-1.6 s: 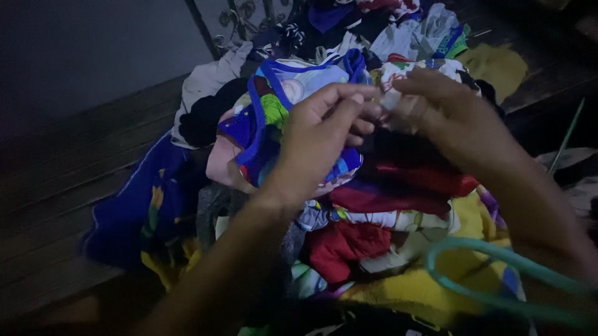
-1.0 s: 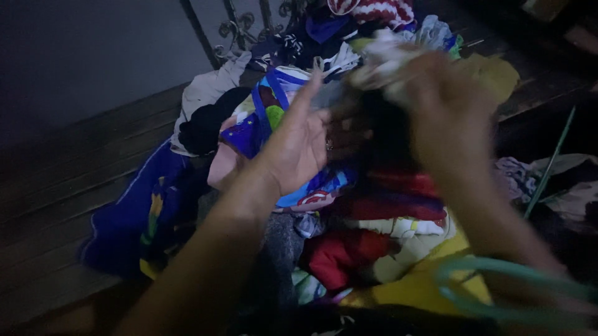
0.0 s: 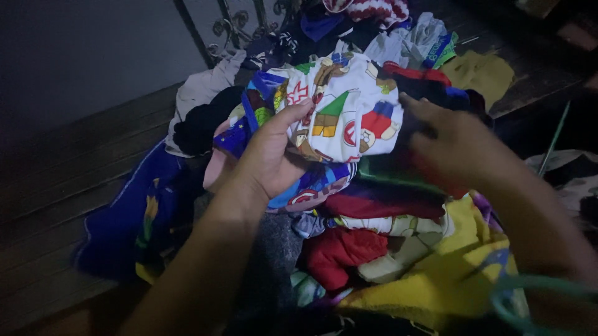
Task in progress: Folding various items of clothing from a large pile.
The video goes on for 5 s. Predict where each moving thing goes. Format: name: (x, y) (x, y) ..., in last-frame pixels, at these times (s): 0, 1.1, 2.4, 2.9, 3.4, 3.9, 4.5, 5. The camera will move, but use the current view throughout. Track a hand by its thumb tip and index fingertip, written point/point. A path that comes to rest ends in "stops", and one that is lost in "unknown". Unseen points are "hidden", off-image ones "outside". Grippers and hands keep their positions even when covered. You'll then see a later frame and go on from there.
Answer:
white cartoon-print garment: (344, 107) (350, 105) (359, 169) (288, 164) hidden hidden hidden hidden
black folded garment: (425, 117) (440, 111) (357, 97) (296, 101) (279, 123) stops
red jersey with blue trim: (416, 75) (416, 75) (416, 75) (416, 75) (416, 75) (416, 75) (414, 110) (345, 126)
left hand: (307, 101)/(327, 93) (307, 114)/(326, 100) (330, 100)/(351, 112) (270, 91)/(239, 103) (296, 99)/(271, 55) (335, 126)/(321, 82) (346, 124)/(333, 80) (327, 97)/(349, 101)
right hand: (407, 145)/(405, 102) (458, 97)/(457, 82) (399, 152)/(407, 86) (332, 107)/(337, 110) (372, 135)/(388, 101) (371, 193)/(365, 116) (416, 66)/(412, 77) (366, 123)/(351, 112)

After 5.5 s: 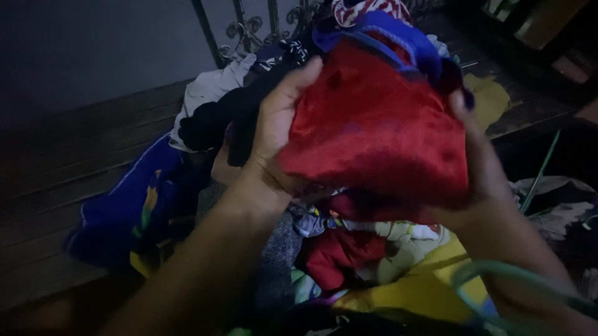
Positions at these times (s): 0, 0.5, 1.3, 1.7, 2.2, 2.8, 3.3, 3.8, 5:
red jersey with blue trim: (376, 121) (364, 116) (316, 127) (301, 139) (302, 128) stops
green satin jersey: (417, 132) (417, 132) (417, 132) (417, 132) (417, 132) (417, 132) (417, 132) (440, 112) (387, 157)
left hand: (314, 64)/(354, 65) (326, 70)/(314, 60) (274, 90)/(213, 59) (322, 110)/(305, 74) (320, 119)/(306, 79) (352, 102)/(348, 51) (379, 133)/(374, 103) (375, 117)/(382, 99) (389, 111)/(388, 124)
right hand: (455, 99)/(422, 120) (407, 58)/(388, 73) (360, 88)/(370, 77) (336, 120)/(337, 77) (329, 132)/(327, 99) (388, 170)/(401, 127) (400, 170)/(395, 152) (478, 89)/(459, 96) (442, 98)/(425, 103)

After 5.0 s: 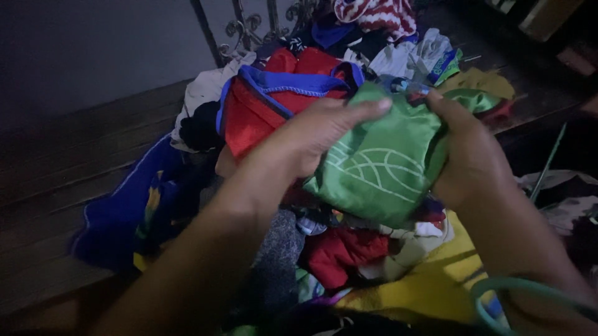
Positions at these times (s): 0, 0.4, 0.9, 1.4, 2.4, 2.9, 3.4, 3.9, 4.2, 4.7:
green satin jersey: (383, 154) (379, 98) (305, 108) (317, 125) (305, 120) stops
gray and blue Batman shirt: (404, 89) (404, 89) (404, 89) (404, 89) (416, 98) (409, 109) (449, 77) (352, 61) (331, 82) (289, 96)
left hand: (385, 107)/(385, 120) (340, 56)/(325, 12) (254, 76)/(242, 46) (311, 82)/(276, 35) (352, 122)/(334, 70) (353, 123)/(335, 70) (349, 125)/(332, 69) (310, 72)/(322, 89) (310, 82)/(314, 75) (252, 95)/(258, 85)
right hand: (439, 92)/(421, 97) (450, 36)/(416, 51) (345, 81)/(346, 54) (349, 114)/(359, 85) (451, 102)/(446, 118) (386, 173)/(387, 126) (488, 111)/(492, 77) (353, 115)/(351, 97) (341, 122)/(327, 107) (328, 124)/(323, 86)

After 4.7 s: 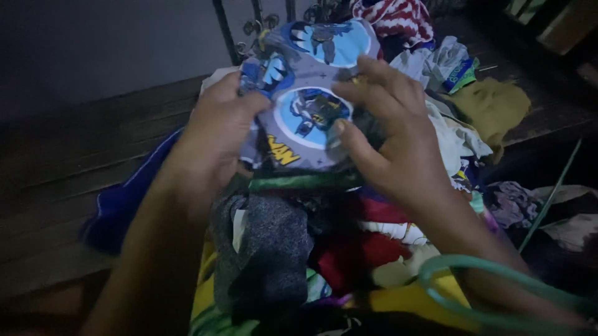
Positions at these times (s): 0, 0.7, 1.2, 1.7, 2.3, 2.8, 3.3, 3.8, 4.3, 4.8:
gray and blue Batman shirt: (308, 101) (324, 112) stops
pale green T-shirt with pink patch: (450, 135) (450, 135) (450, 135) (431, 122) (448, 127) (484, 110) hidden hidden hidden hidden
left hand: (269, 97)/(275, 87) (316, 120)/(292, 80) (370, 126)/(351, 74) (369, 130)/(349, 77) (374, 122)/(367, 82) (400, 74)/(422, 112) (423, 147)/(437, 121) (450, 109)/(420, 106) (344, 61)/(349, 68) (295, 73)/(281, 27)
right hand: (343, 129)/(341, 91) (336, 168)/(336, 114) (390, 188)/(393, 132) (411, 146)/(408, 125) (421, 153)/(407, 127) (440, 141)/(431, 126) (445, 187)/(473, 125) (480, 132)/(477, 101) (405, 163)/(402, 122) (476, 133)/(487, 110)

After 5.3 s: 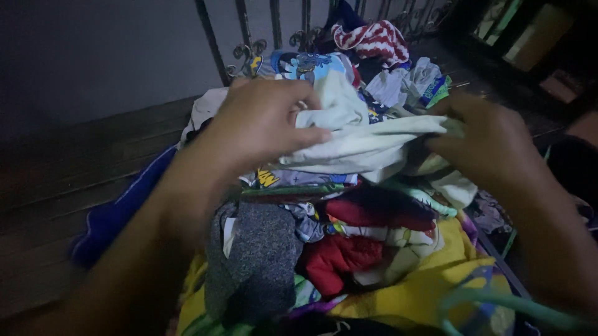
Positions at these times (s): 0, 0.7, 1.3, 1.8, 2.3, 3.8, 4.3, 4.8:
pale green T-shirt with pink patch: (364, 135) (352, 128) (340, 101) (332, 118) (347, 178) (341, 139) stops
left hand: (328, 141)/(316, 113) (309, 69)/(308, 83) (249, 27)/(254, 32) (314, 93)/(307, 59) (303, 114)/(301, 138) (272, 40)/(284, 55) (278, 80)/(281, 84) (269, 76)/(280, 63)
right hand: (432, 148)/(435, 115) (456, 152)/(438, 132) (471, 131)/(488, 112) (419, 166)/(430, 142) (442, 169)/(435, 169) (436, 157)/(455, 154) (454, 169)/(465, 154) (459, 162)/(471, 152)

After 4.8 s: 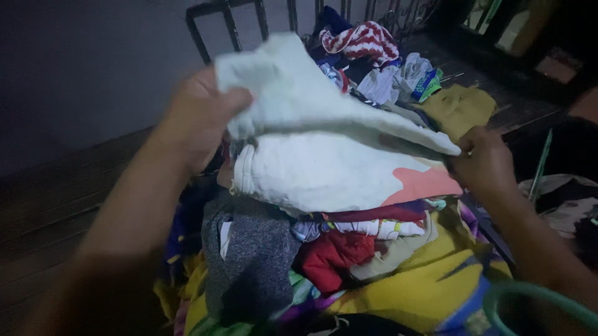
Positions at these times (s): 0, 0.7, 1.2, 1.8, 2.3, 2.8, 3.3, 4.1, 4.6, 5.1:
pale green T-shirt with pink patch: (332, 140) (324, 154) (318, 153) (320, 147) (316, 145) (313, 143) (310, 139) (309, 141) (308, 142) (314, 141)
left hand: (252, 90)/(264, 77) (241, 97)/(233, 115) (277, 166)/(269, 148) (249, 132)/(268, 145) (259, 129)/(266, 86) (302, 201)/(309, 174) (257, 117)/(278, 130) (269, 135)/(280, 134) (292, 191)/(307, 130) (253, 125)/(274, 122)
right hand: (453, 157)/(464, 147) (427, 163)/(427, 148) (376, 156)/(376, 141) (334, 216)/(346, 165) (363, 178)/(359, 142) (360, 160)/(346, 158) (333, 203)/(312, 161) (310, 189)/(309, 179) (335, 160)/(335, 163) (332, 196)/(325, 153)

